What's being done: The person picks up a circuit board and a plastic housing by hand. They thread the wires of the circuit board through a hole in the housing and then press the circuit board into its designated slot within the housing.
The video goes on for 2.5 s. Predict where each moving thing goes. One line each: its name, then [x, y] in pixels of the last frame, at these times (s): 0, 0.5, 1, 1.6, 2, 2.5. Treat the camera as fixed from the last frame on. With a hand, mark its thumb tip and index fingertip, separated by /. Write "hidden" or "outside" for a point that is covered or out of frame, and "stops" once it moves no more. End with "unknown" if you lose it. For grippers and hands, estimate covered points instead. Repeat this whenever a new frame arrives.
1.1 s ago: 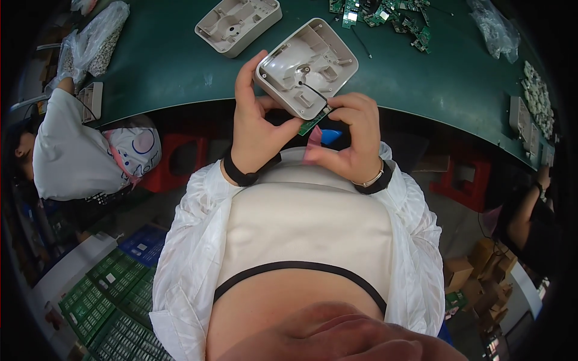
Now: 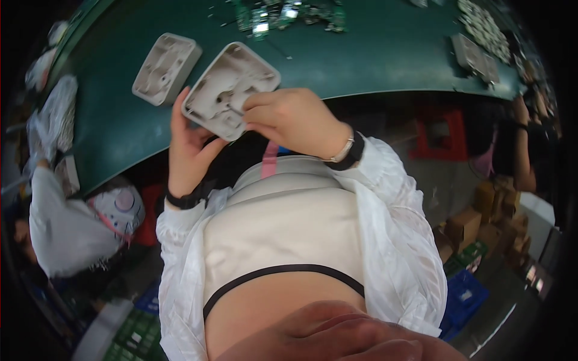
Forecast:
white plastic housing: [230, 89] [376, 52] [447, 46] [466, 64] stops
white plastic housing: [166, 69] [166, 69] [166, 69] [167, 68] [176, 92] [184, 94]
green circuit board with wire: hidden hidden hidden hidden [270, 8] [287, 26]
left hand: [227, 140]/[188, 87] [194, 131]/[157, 97] [149, 111]/[113, 104] [178, 96]/[130, 75] [186, 123]/[136, 102] [204, 132]/[152, 93]
right hand: [255, 129]/[251, 119] [381, 86]/[383, 78] [452, 63]/[452, 59] [284, 50]/[291, 38] [284, 9]/[277, 15] [279, 37]/[266, 33]

